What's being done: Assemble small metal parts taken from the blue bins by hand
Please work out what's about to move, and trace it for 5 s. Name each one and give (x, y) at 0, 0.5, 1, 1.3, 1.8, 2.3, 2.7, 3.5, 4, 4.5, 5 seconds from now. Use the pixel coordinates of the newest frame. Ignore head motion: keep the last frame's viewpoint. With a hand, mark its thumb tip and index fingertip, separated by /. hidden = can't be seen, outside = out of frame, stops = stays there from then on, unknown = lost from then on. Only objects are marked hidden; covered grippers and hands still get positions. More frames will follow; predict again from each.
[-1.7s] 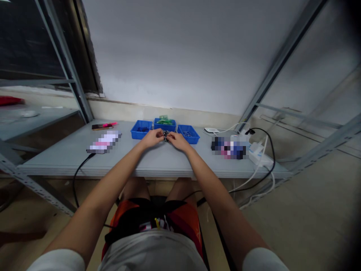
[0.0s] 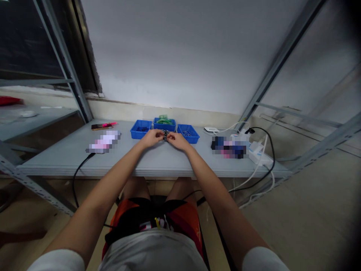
small dark metal part assembly: (165, 136) (165, 137) (165, 136) (165, 136) (165, 137) (165, 137) (165, 137) (159, 129) hidden hidden hidden
left hand: (163, 137)/(165, 137) (166, 138)/(167, 138) (164, 139)/(164, 139) (163, 140)/(165, 140) (163, 139)/(164, 139) (164, 139)/(165, 139) (163, 140)/(164, 140) (159, 129)/(159, 128) (151, 125)/(152, 123) (164, 140)/(165, 141) (166, 142)/(165, 143)

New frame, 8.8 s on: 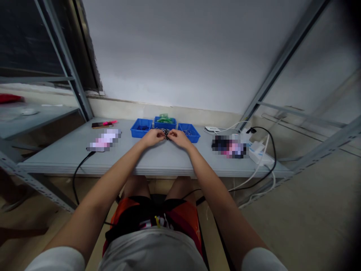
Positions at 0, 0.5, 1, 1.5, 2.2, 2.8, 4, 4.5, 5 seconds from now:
left hand: (164, 138)/(165, 139) (167, 138)/(168, 137) (165, 132)/(164, 132) (164, 138)/(165, 138) (164, 139)/(164, 139) (165, 137)/(165, 137) (163, 141)/(164, 142) (165, 136)/(165, 136) (145, 124)/(143, 122)

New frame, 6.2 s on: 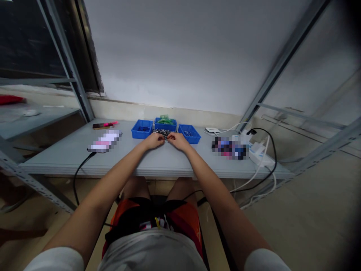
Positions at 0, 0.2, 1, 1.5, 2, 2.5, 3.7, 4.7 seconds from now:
left hand: (164, 141)/(165, 142) (166, 141)/(167, 141) (165, 138)/(167, 138) (164, 131)/(164, 131) (165, 135)/(165, 135) (165, 137)/(166, 137) (166, 138)/(166, 138) (165, 141)/(165, 141)

